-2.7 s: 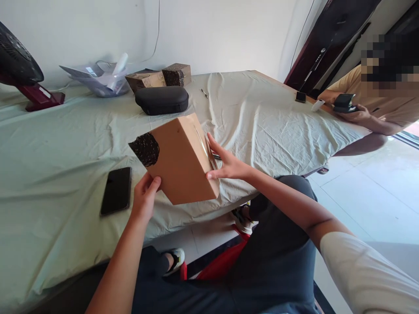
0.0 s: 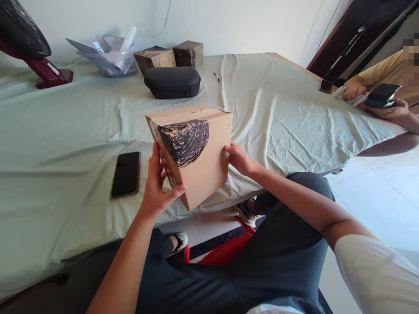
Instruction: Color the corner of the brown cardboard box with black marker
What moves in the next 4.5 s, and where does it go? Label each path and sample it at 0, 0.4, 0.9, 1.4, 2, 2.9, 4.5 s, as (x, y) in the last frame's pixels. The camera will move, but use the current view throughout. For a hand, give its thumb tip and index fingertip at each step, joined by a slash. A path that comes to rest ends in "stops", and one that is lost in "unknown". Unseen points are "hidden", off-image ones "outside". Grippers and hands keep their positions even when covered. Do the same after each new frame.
brown cardboard box with black-colored corner: (191, 154) (191, 153) (191, 152) (191, 154) (183, 142) (183, 146) (187, 155)
left hand: (187, 190)/(156, 143) (187, 191)/(156, 144) (188, 191)/(156, 141) (186, 190)/(156, 142) (181, 182)/(167, 157) (176, 183)/(173, 166) (162, 170)/(170, 156)
right hand: (220, 146)/(209, 146) (220, 146)/(210, 146) (221, 146)/(209, 146) (221, 146)/(208, 145) (220, 156)/(207, 140) (216, 153)/(205, 136) (217, 146)/(206, 133)

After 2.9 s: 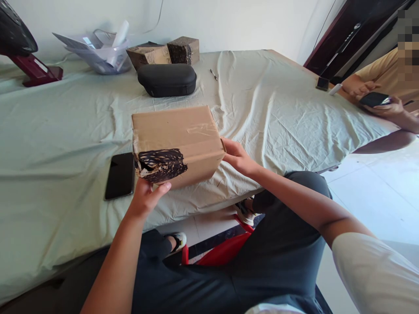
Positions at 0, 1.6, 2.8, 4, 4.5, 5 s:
brown cardboard box with black-colored corner: (178, 147) (183, 155) (183, 148) stops
black smartphone: (120, 175) (120, 175) (121, 171) (122, 164) (150, 168) (127, 167)
left hand: (172, 184)/(169, 167) (157, 171)/(166, 156) (152, 164)/(125, 155) (148, 165)/(84, 138) (170, 171)/(118, 141) (142, 160)/(120, 151)
right hand: (212, 153)/(201, 136) (214, 145)/(203, 132) (209, 170)/(204, 126) (204, 162)/(204, 127) stops

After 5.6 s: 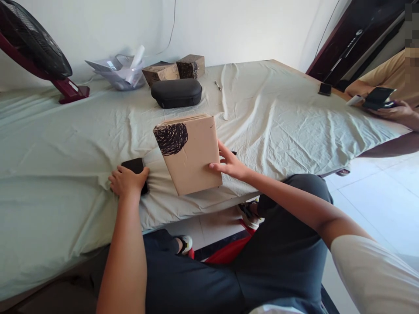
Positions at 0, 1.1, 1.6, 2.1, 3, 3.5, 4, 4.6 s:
brown cardboard box with black-colored corner: (190, 154) (177, 140) (176, 150) (187, 162) (190, 152) (199, 153) (200, 157) (167, 154)
black marker pen: (234, 154) (234, 154) (234, 154) (234, 154) (234, 154) hidden hidden (216, 148)
left hand: (148, 168)/(121, 167) (160, 177)/(169, 166) (144, 174)/(161, 154) unknown
right hand: (207, 166)/(209, 133) (215, 148)/(205, 152) (213, 161)/(205, 137) (210, 172)/(197, 152) (210, 182)/(212, 139) unknown

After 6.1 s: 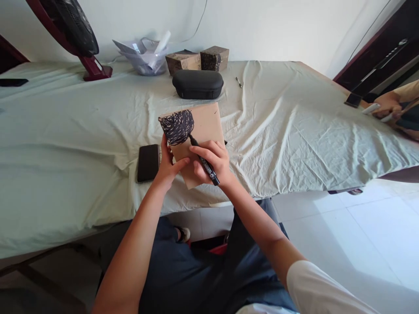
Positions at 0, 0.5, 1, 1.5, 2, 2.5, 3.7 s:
brown cardboard box with black-colored corner: (194, 140) (195, 138) (195, 139) (194, 137) (182, 137) stops
black marker pen: (204, 161) (198, 162) (193, 167) (185, 166) (252, 154) (241, 142) (223, 140)
left hand: (188, 160)/(169, 134) (187, 158)/(168, 133) (190, 161)/(169, 130) (186, 159)/(173, 131) (186, 169)/(166, 138) stops
right hand: (190, 161)/(182, 149) (193, 163)/(182, 159) (188, 170)/(178, 164) (185, 171)/(173, 167) (244, 162)/(246, 144) (238, 149)/(233, 138) (221, 140)/(222, 139)

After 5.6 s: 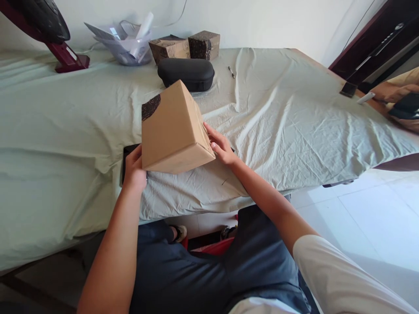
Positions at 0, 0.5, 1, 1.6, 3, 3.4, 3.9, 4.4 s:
brown cardboard box with black-colored corner: (174, 130) (168, 122) (180, 135) (180, 138) (190, 126) (182, 127) stops
black smartphone: (130, 161) (130, 161) (130, 161) (130, 161) (111, 156) (140, 156) (150, 158) (143, 168)
left hand: (147, 146)/(151, 148) (167, 153)/(156, 141) (178, 171)/(158, 140) (165, 161)/(161, 137) (128, 150)/(98, 152) (168, 157)/(128, 149) (171, 157)/(137, 146) (158, 163)/(137, 160)
right hand: (210, 146)/(199, 123) (205, 154)/(201, 122) (205, 167)/(204, 117) (217, 170)/(201, 120) (212, 142)/(211, 114) (206, 150)/(206, 116) (204, 149)/(207, 116) (206, 147)/(211, 113)

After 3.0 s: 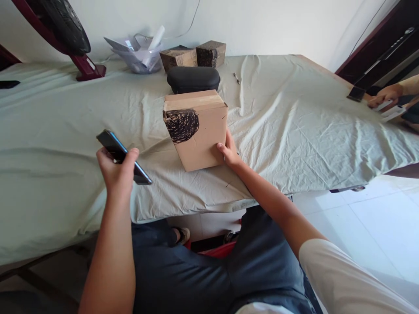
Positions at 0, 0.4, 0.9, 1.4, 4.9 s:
brown cardboard box with black-colored corner: (196, 129) (189, 130) (188, 129) (191, 128) (177, 124)
black smartphone: (123, 156) (151, 156) (159, 159) (151, 169) (134, 165)
left hand: (139, 151)/(111, 152) (175, 158)/(140, 149) (178, 158)/(148, 147) (164, 164)/(145, 161) (149, 162)/(159, 131)
right hand: (217, 145)/(216, 118) (211, 152)/(212, 120) (210, 152)/(212, 120) (211, 149)/(216, 117) (206, 155)/(201, 130)

